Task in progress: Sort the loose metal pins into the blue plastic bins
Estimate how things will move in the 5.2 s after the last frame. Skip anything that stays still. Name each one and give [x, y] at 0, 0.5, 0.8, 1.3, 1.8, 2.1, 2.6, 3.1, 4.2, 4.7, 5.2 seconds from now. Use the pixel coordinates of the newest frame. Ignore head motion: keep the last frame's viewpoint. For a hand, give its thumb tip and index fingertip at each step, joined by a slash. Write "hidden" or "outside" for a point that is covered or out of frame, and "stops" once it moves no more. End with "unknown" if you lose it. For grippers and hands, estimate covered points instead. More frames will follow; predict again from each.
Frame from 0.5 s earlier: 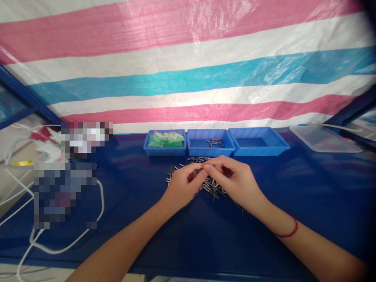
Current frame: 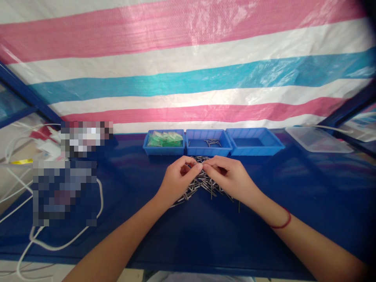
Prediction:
metal pin: [203, 164] [207, 142] hidden hidden hidden hidden hidden hidden hidden hidden hidden
metal pin: hidden hidden hidden hidden hidden [200, 168] [201, 167] [202, 165] [207, 150] hidden hidden
left hand: [201, 167]/[198, 169] [178, 160]/[185, 159] [188, 160]/[189, 158] [186, 165]/[185, 166] [185, 163]/[187, 159] [196, 175]/[201, 170] [200, 170]/[197, 165] [201, 166]/[200, 166] [193, 160]/[196, 159] [191, 168]/[195, 166] [190, 166]/[192, 168]
right hand: [204, 168]/[201, 173] [217, 137]/[212, 143] [213, 153]/[211, 161] [206, 162]/[203, 170] [204, 166]/[200, 174] [208, 166]/[209, 175] [203, 168]/[205, 179] [201, 170]/[200, 178] [211, 152]/[212, 156] [208, 159]/[205, 151] [199, 174]/[196, 166]

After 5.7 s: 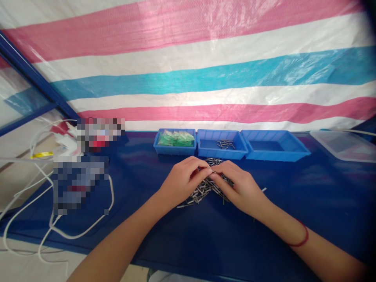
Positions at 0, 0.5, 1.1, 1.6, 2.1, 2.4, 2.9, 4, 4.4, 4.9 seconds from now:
left hand: [211, 171]/[211, 174] [209, 172]/[211, 172] [210, 174]/[214, 176] [200, 170]/[202, 171] [195, 167]/[200, 165] [203, 167]/[203, 164] [203, 172]/[201, 168] [202, 171]/[205, 169] [200, 170]/[205, 168] [196, 169]/[195, 169]
right hand: [213, 178]/[208, 176] [217, 174]/[214, 169] [221, 174]/[220, 178] [224, 135]/[228, 133] [230, 162]/[228, 166] [227, 165]/[226, 169] [228, 167]/[226, 171] [224, 170]/[222, 175] stops

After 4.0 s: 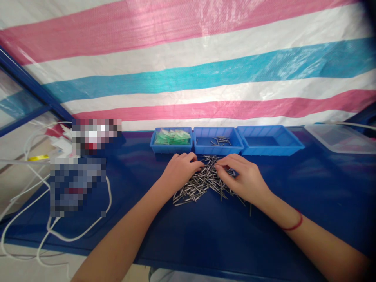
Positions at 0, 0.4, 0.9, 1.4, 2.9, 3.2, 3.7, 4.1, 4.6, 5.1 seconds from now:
metal pin: hidden hidden hidden hidden [201, 164] [203, 164] [211, 163] [213, 166] [210, 164] [210, 164]
left hand: [199, 169]/[202, 167] [197, 168]/[201, 166] [193, 167]/[192, 168] [200, 171]/[200, 168] [198, 157]/[198, 162] [202, 160]/[201, 165] [211, 166]/[214, 169] [217, 171]/[215, 172] [208, 168]/[205, 167] [210, 170]/[208, 168]
right hand: [220, 167]/[218, 171] [219, 168]/[216, 172] [218, 168]/[216, 173] [218, 170]/[216, 173] [207, 170]/[205, 164] [208, 170]/[206, 169] [216, 165]/[211, 163] [217, 166]/[213, 169] [217, 168]/[210, 165] [215, 165]/[213, 162]

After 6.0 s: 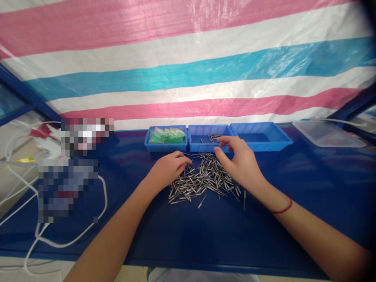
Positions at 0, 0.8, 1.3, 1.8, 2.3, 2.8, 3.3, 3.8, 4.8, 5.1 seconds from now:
metal pin: hidden hidden hidden hidden [198, 163] [199, 162] [202, 161] [203, 161] [210, 137] hidden
left hand: [186, 164]/[192, 164] [190, 170]/[192, 169] [192, 169]/[191, 169] [193, 170]/[193, 170] [196, 165]/[197, 165] [198, 164]/[199, 159] [200, 162]/[201, 161] [199, 164]/[202, 161] [189, 156]/[191, 156] [190, 168]/[194, 167]
right hand: [217, 149]/[216, 141] [211, 161]/[207, 157] [209, 164]/[205, 163] [206, 166]/[203, 169] [202, 169]/[197, 164] [203, 168]/[199, 169] [204, 167]/[199, 168] [207, 166]/[207, 163] [211, 134]/[214, 139] [210, 149]/[210, 146]

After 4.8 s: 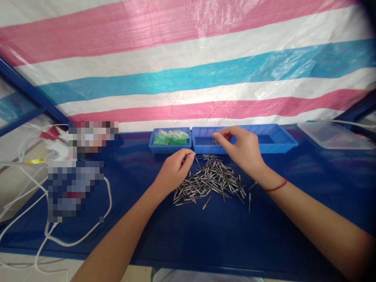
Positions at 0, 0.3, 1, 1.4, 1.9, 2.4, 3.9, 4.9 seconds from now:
left hand: [193, 157]/[196, 158] [195, 169]/[198, 169] [196, 165]/[196, 165] [203, 164]/[201, 165] [203, 165]/[203, 164] [209, 170]/[210, 173] [205, 178]/[203, 177] [196, 165]/[196, 168]
right hand: [215, 136]/[218, 140] [215, 150]/[214, 147] [208, 170]/[202, 164] [208, 170]/[204, 169] [212, 168]/[210, 166] [212, 171]/[217, 173] [219, 161]/[218, 162] [216, 164]/[215, 166]

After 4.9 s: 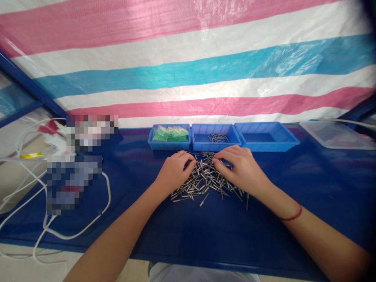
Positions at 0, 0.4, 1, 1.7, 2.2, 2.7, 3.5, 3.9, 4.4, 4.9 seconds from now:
metal pin: hidden hidden hidden [210, 158] [209, 159] [208, 161] [205, 137] stops
left hand: [195, 162]/[195, 165] [192, 166]/[193, 166] [196, 167]/[197, 168] [206, 160]/[211, 157] [212, 164]/[212, 164] [209, 165]/[207, 164] [187, 165]/[191, 167] [175, 155]/[178, 155] [181, 160]/[181, 162] [183, 162]/[182, 164]
right hand: [215, 161]/[214, 163] [216, 162]/[215, 164] [212, 164]/[212, 166] [210, 165]/[206, 165] [212, 162]/[210, 161] [215, 163]/[205, 160] [224, 145]/[221, 142] [220, 160]/[215, 159] [215, 163]/[211, 164] [203, 162]/[199, 162]

